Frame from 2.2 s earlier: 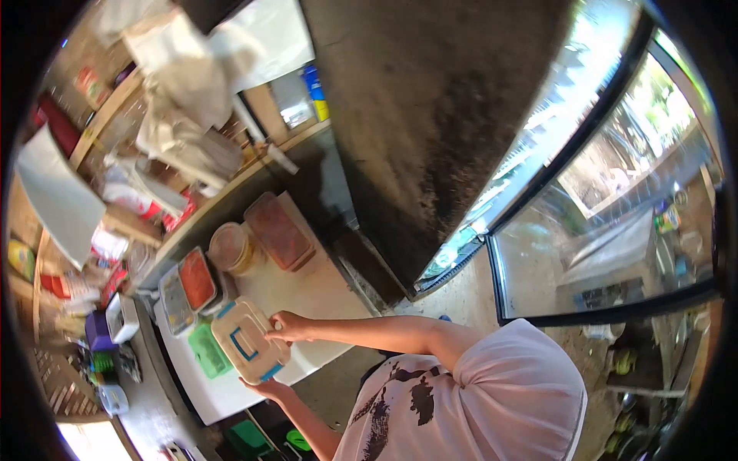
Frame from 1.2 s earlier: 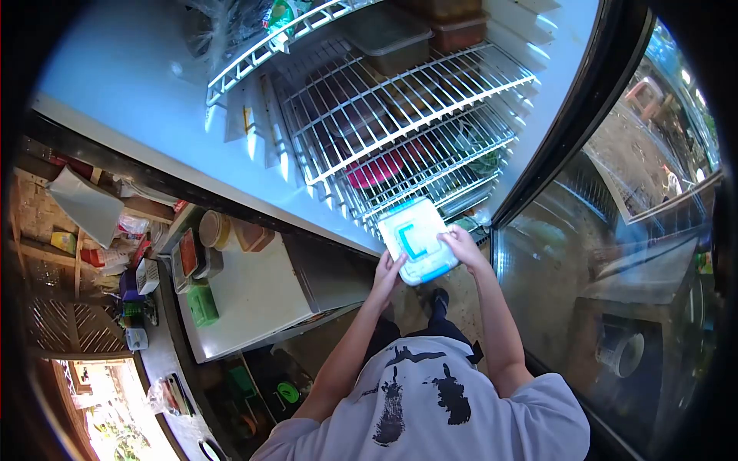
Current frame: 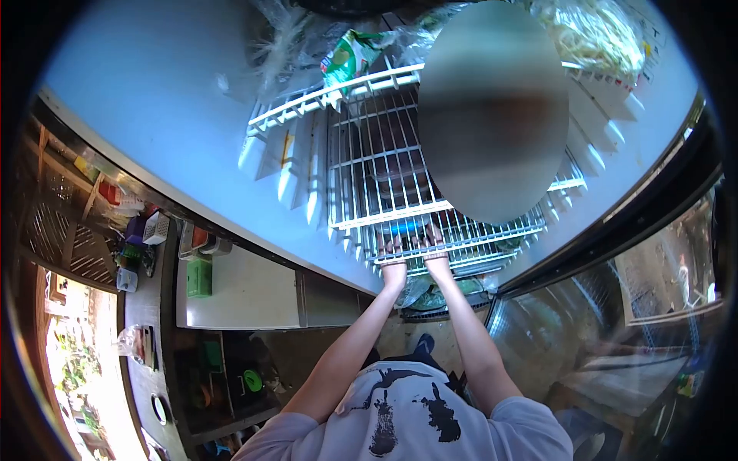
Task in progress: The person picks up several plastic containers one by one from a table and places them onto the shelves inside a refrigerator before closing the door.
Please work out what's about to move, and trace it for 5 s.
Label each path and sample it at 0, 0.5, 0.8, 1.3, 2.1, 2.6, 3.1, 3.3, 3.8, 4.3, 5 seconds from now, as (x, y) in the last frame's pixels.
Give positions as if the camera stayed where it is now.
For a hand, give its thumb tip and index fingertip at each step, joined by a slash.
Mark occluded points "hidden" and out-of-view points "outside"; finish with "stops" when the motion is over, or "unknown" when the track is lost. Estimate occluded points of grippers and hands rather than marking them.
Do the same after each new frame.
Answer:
long container of pink meat: (266, 220) (266, 220) (266, 220) (266, 220) (266, 220) (257, 216) (257, 226) (261, 240) (294, 305) (409, 345) (468, 158)
left hand: (398, 242)/(383, 231) (411, 239)/(404, 223) (417, 251)/(413, 237) (349, 316)/(347, 316) (253, 239)/(250, 238) (250, 235)/(255, 230) (241, 251)/(253, 244) (234, 250)/(253, 244) (241, 289)/(270, 284) (321, 344)/(350, 311) (444, 241)/(414, 170)
right hand: (418, 241)/(427, 223) (415, 230)/(426, 219) (427, 233)/(436, 223) (374, 320)/(377, 325) (268, 229)/(280, 227) (263, 225)/(275, 223) (269, 243)/(276, 237) (276, 257)/(284, 251) (326, 320)/(331, 308) (497, 376)/(481, 358) (551, 198)/(528, 184)

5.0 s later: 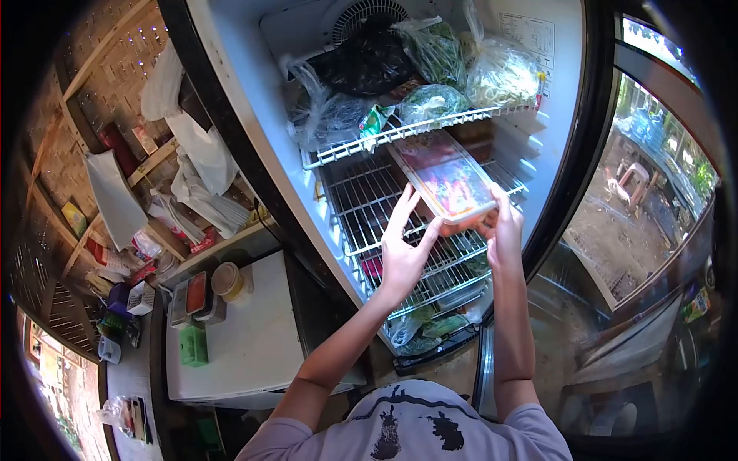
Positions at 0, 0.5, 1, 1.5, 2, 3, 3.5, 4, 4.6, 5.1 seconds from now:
long container of pink meat: (444, 179) (422, 152) (419, 148) hidden hidden hidden hidden hidden hidden hidden
deep clear container of yellow food: (180, 303) (180, 303) (180, 303) (180, 303) (180, 303) (178, 305) (174, 310) (170, 313) (165, 311) (143, 306)
left hand: (443, 225)/(414, 190) (425, 154)/(395, 146) (421, 149)/(397, 144) (434, 187)/(418, 177) (303, 340)/(295, 335) (171, 320)/(174, 322) (166, 327)/(171, 331) (163, 329)/(172, 331) (157, 327)/(169, 326) (140, 330)/(148, 322)
right hand: (499, 187)/(483, 187) (438, 145)/(450, 137) (451, 145)/(445, 133) (455, 154)/(459, 146) (324, 345)/(319, 332) (179, 323)/(189, 316) (175, 319)/(187, 317) (170, 312)/(182, 316) (165, 312)/(173, 316) (146, 309)/(159, 310)

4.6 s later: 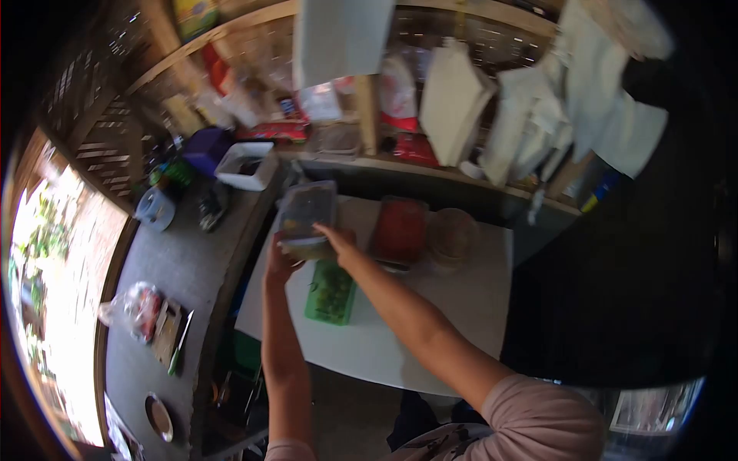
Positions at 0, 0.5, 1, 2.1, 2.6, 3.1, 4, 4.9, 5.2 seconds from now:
deep clear container of yellow food: (308, 218) (298, 216) (490, 372) (688, 376) (693, 363) (695, 340) (686, 303) hidden hidden
left hand: (278, 234)/(295, 236) (263, 253)/(279, 236) (400, 386)/(401, 354) (680, 381)/(669, 378) (677, 384)/(674, 368) (673, 357)/(671, 331) (684, 320)/(676, 301) (440, 325)/(440, 317) (352, 252)/(354, 250)
right hand: (314, 224)/(318, 232) (311, 230)/(326, 233) (540, 410)/(536, 390) unknown

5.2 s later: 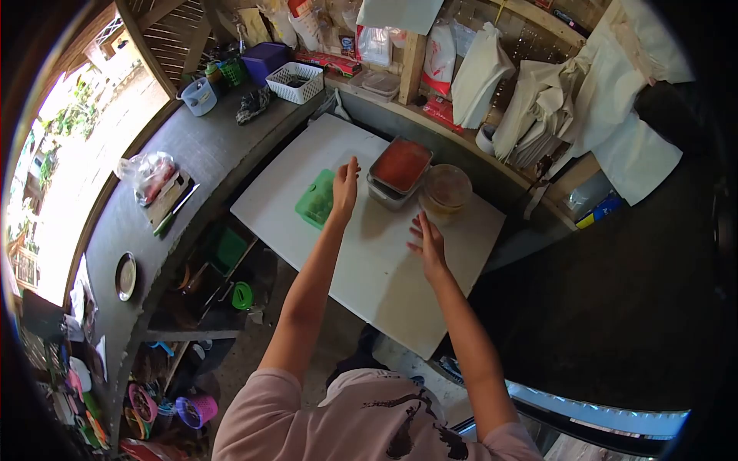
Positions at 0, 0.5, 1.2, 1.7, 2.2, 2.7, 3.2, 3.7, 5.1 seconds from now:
shallow container of red food: (400, 165) (401, 166) (398, 176) (396, 196) (444, 266) (529, 445) (629, 403) (662, 364) hidden
left hand: (354, 159)/(358, 164) (381, 144)/(379, 150) (382, 164)/(383, 166) (372, 184)/(379, 180) (426, 249)/(431, 239) (525, 436)/(513, 436) (621, 416)/(621, 396) (649, 401)/(659, 367) (514, 389)/(525, 382)
right hand: (424, 215)/(417, 217) (402, 179)/(411, 177) (408, 184)/(414, 189) (413, 217)/(416, 208) (475, 307)/(478, 283) (560, 447)/(553, 440) (638, 422)/(635, 412) (666, 383)/(659, 373) (552, 440)/(545, 435)

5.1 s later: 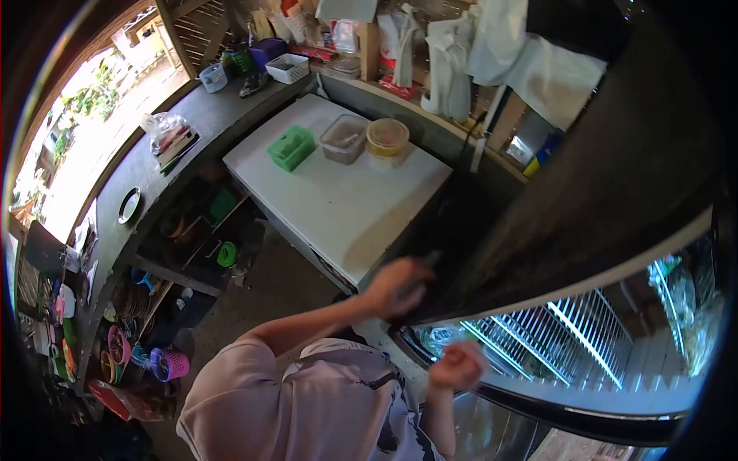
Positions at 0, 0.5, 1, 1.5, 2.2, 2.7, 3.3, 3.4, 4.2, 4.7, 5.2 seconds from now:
clear rectangular container of brown food: (345, 138) (345, 138) (345, 135) (341, 162) (355, 167) (386, 241) (504, 402) (542, 406) (638, 348) stops
left hand: (418, 286)/(428, 274) (321, 149)/(316, 149) (326, 138)/(328, 140) (312, 167)/(316, 170) (330, 152)/(338, 155) (341, 225)/(368, 199) (447, 415)/(497, 358) (485, 426)/(535, 363) (627, 363)/(623, 326) (618, 370)/(625, 333) (416, 276)/(422, 269)
right hand: (466, 356)/(458, 349) (356, 200)/(362, 202) (344, 146)/(351, 152) (369, 171)/(374, 176) (363, 176)/(373, 179) (406, 268)/(420, 263) (520, 434)/(520, 417) (558, 436)/(557, 418) (653, 370)/(637, 377) (650, 386)/(650, 383) (458, 368)/(461, 340)

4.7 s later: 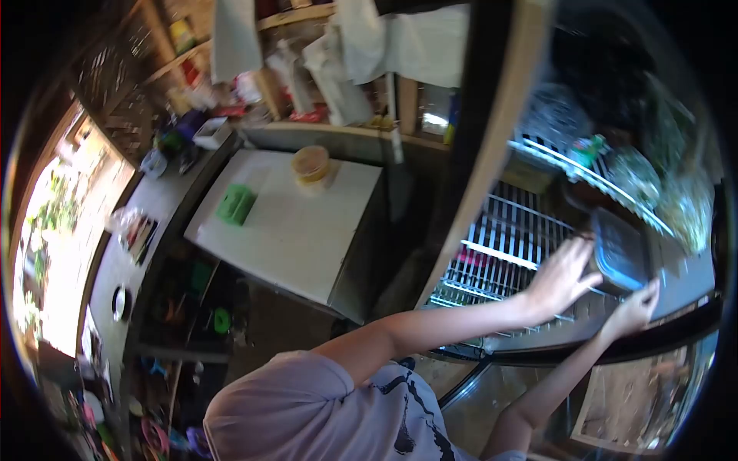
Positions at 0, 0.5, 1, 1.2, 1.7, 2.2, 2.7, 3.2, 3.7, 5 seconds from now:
round clear tub of yellow food: (311, 165) (311, 165) (311, 165) (311, 163) (308, 159) (339, 249) (450, 339) (542, 226) (528, 215) hidden
left hand: (599, 286)/(590, 246) (357, 275)/(361, 267) (284, 170)/(283, 170) (296, 163)/(291, 163) (290, 165)/(292, 161) (309, 255)/(317, 225) (400, 350)/(420, 294) (521, 268)/(513, 217) (520, 247)/(498, 212) (288, 180)/(286, 182)
right hand: (655, 285)/(655, 282) (400, 343)/(396, 316) (319, 171)/(331, 171) (313, 164)/(330, 165) (309, 161)/(325, 158) (344, 261)/(368, 257) (477, 379)/(488, 353) (582, 251)/(574, 248) (567, 225)/(558, 237) (325, 183)/(336, 186)

